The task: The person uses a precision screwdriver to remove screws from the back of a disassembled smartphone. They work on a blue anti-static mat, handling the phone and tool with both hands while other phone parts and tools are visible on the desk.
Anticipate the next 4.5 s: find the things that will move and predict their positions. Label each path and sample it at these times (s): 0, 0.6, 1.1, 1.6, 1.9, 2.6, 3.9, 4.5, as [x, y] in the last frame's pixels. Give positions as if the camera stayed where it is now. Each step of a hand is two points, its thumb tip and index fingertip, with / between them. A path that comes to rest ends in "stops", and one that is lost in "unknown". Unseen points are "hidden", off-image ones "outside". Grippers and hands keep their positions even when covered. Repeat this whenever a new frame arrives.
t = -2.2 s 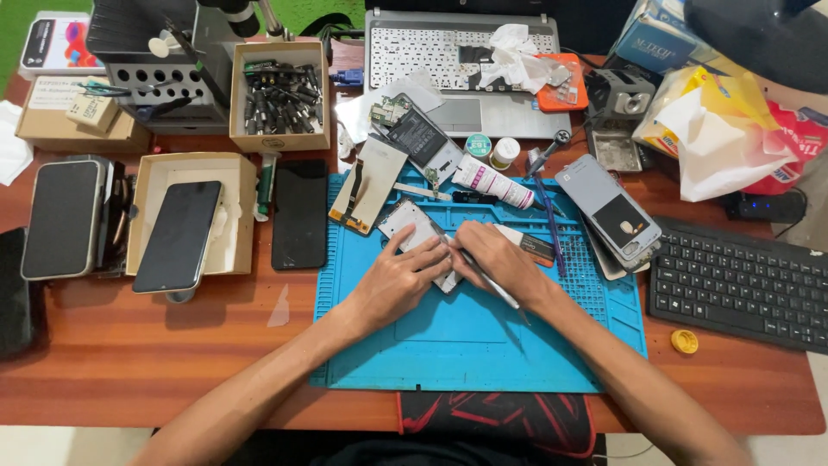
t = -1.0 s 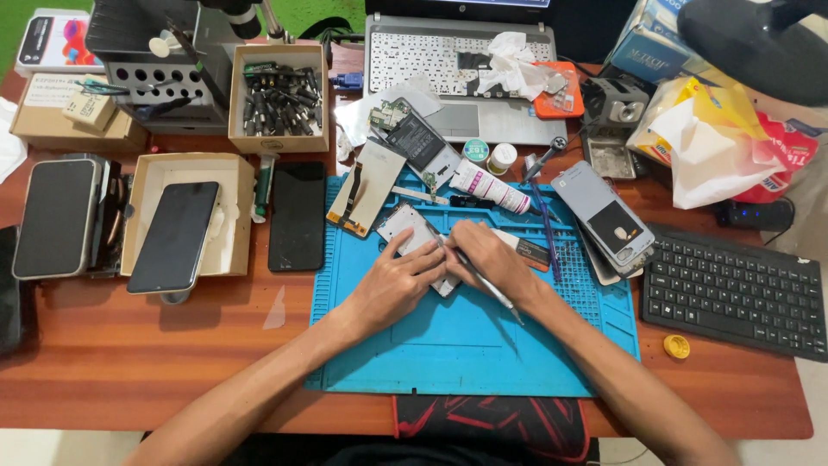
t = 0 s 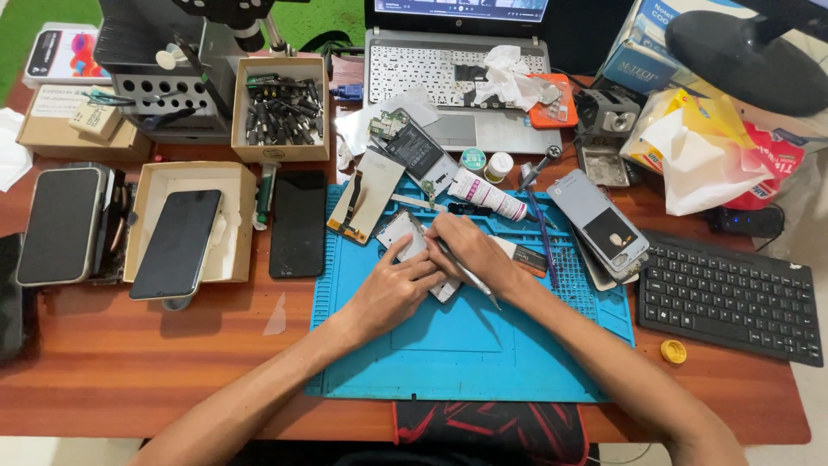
silver pen-shaped precision tool: [467, 273] [491, 296] [483, 286] [486, 289] [482, 280] [482, 286] [487, 279] [493, 281]
right hand: [425, 241]/[433, 242] [454, 268]/[460, 268] [443, 259]/[451, 259] [449, 265]/[454, 265] [450, 259]/[449, 253] [450, 265]/[451, 261] [443, 259]/[452, 255] [451, 260]/[459, 256]

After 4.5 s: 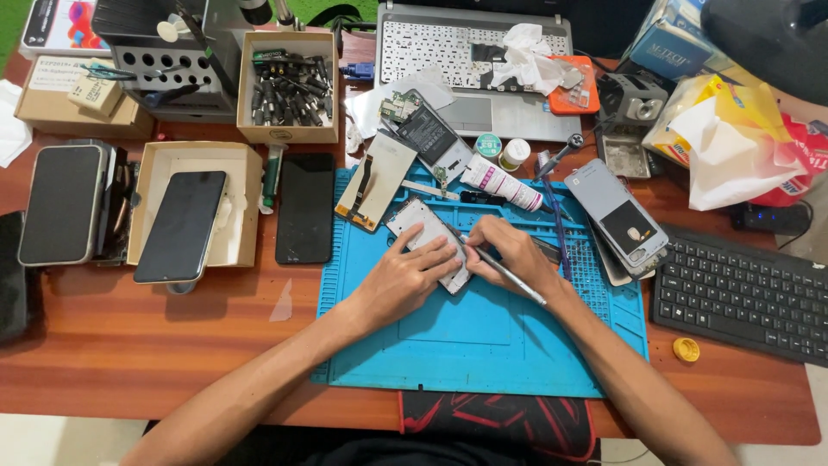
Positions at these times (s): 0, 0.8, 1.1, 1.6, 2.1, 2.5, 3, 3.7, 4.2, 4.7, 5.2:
silver pen-shaped precision tool: [506, 272] [492, 260] [485, 254] [485, 253] [477, 245] [479, 250] [483, 258] [493, 261] [482, 267] stops
left hand: [439, 274]/[465, 261] [438, 276]/[464, 259] [439, 277]/[463, 261] [439, 274]/[462, 262] [437, 273]/[461, 262] [441, 278]/[459, 268] [441, 273]/[471, 266] [423, 262]/[439, 243] stops
right hand: [463, 248]/[472, 245] [451, 240]/[458, 234] [447, 234]/[449, 229] [444, 233]/[449, 227] [440, 225]/[442, 221] [440, 227]/[441, 220] [443, 233]/[447, 224] [453, 230]/[453, 226] [444, 240]/[449, 237] [437, 236]/[441, 234] [437, 235]/[445, 235]

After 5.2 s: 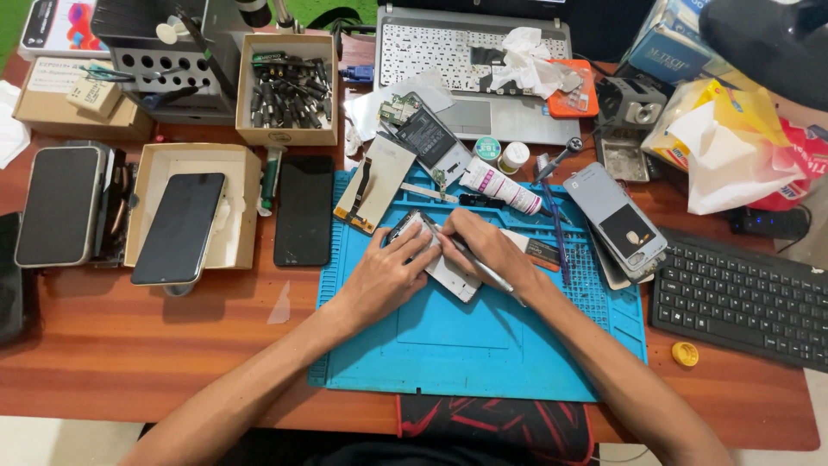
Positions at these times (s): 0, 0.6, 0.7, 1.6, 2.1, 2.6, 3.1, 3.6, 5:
disassembled smartphone frame with silver plate: [433, 255] [435, 256] [435, 256] [459, 296] [448, 293] [430, 286] [424, 282] stops
silver pen-shaped precision tool: [481, 265] [474, 257] [478, 260] [513, 290] [503, 297] [506, 284] [526, 269] [506, 288] [515, 286]
left hand: [423, 266]/[442, 248] [423, 267]/[443, 248] [423, 265]/[445, 248] [438, 291]/[467, 285] [431, 284]/[465, 270] [430, 284]/[454, 273] [433, 286]/[440, 278] [433, 289]/[439, 279] [461, 288]/[423, 238]
right hand: [438, 238]/[445, 238] [433, 236]/[439, 232] [438, 236]/[444, 233] [474, 263]/[477, 256] [466, 259]/[469, 257] [463, 251]/[470, 254] [479, 250]/[484, 244] [466, 255]/[470, 257] [472, 258]/[474, 255]

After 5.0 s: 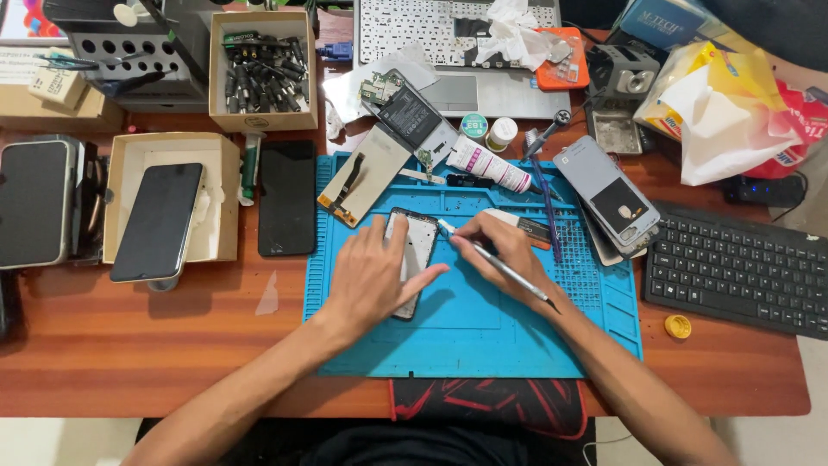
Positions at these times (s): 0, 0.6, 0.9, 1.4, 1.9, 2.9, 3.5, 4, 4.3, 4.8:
silver pen-shaped precision tool: [499, 265] [499, 281] [492, 285] [495, 285] [494, 287] [496, 288] [505, 274] [506, 287] stops
left hand: [444, 269]/[403, 220] [435, 273]/[412, 224] [435, 273]/[416, 225] [432, 277]/[415, 227] [432, 275]/[416, 227] [429, 278]/[417, 227] [430, 278]/[417, 229] [432, 278]/[420, 228] [427, 276]/[420, 232] [436, 280]/[415, 233]
right hand: [455, 239]/[457, 235] [456, 254]/[462, 251] [451, 258]/[459, 258] [452, 254]/[462, 257] [453, 254]/[463, 258] [455, 255]/[465, 258] [468, 246]/[469, 242] [462, 257]/[466, 253] [459, 259]/[464, 257] [454, 254]/[463, 253]

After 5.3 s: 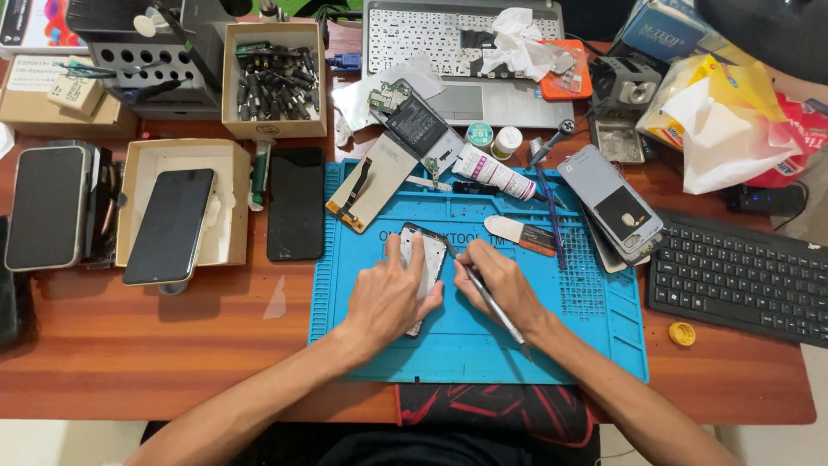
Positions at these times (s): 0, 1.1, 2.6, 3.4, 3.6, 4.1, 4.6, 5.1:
disassembled smartphone frame with silver plate: [414, 278] [408, 258] stops
silver pen-shaped precision tool: [493, 304] [512, 280] [506, 290] [503, 286] [512, 290] [501, 298] [495, 293] [503, 299]
left hand: [442, 283]/[419, 241] [425, 274]/[432, 234] stops
right hand: [454, 264]/[461, 268] [472, 251]/[473, 245] [463, 256]/[468, 255] [460, 252]/[466, 255] [466, 259]/[471, 259] [459, 262]/[462, 261] [449, 254]/[456, 255] [457, 262]/[467, 262]

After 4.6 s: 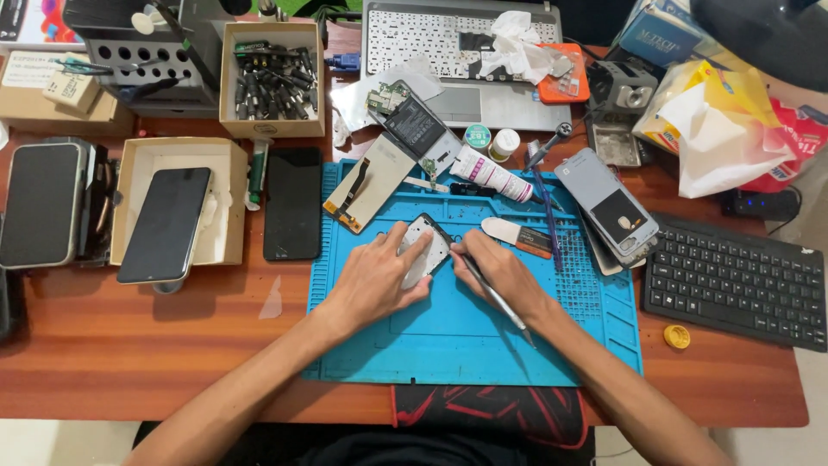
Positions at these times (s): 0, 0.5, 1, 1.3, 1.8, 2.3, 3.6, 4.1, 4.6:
disassembled smartphone frame with silver plate: [408, 261] [409, 261] [408, 262] [407, 262] [408, 261] [417, 260] [421, 266] stops
silver pen-shaped precision tool: [495, 295] [503, 302] [498, 293] [496, 292] [501, 287] [497, 279] stops
left hand: [433, 277]/[429, 236] [432, 277]/[430, 236] [432, 278]/[429, 235] [433, 278]/[431, 236] [432, 279]/[430, 238] [436, 279]/[445, 234] [438, 286]/[443, 241] [440, 286]/[446, 241] [442, 285]/[452, 239]
right hand: [450, 256]/[457, 257] [458, 264]/[467, 264] [449, 257]/[459, 259] [450, 254]/[457, 256] [455, 250]/[459, 248] [455, 242]/[459, 237] [460, 239]/[468, 247] [461, 239]/[469, 246] [467, 236]/[474, 245]

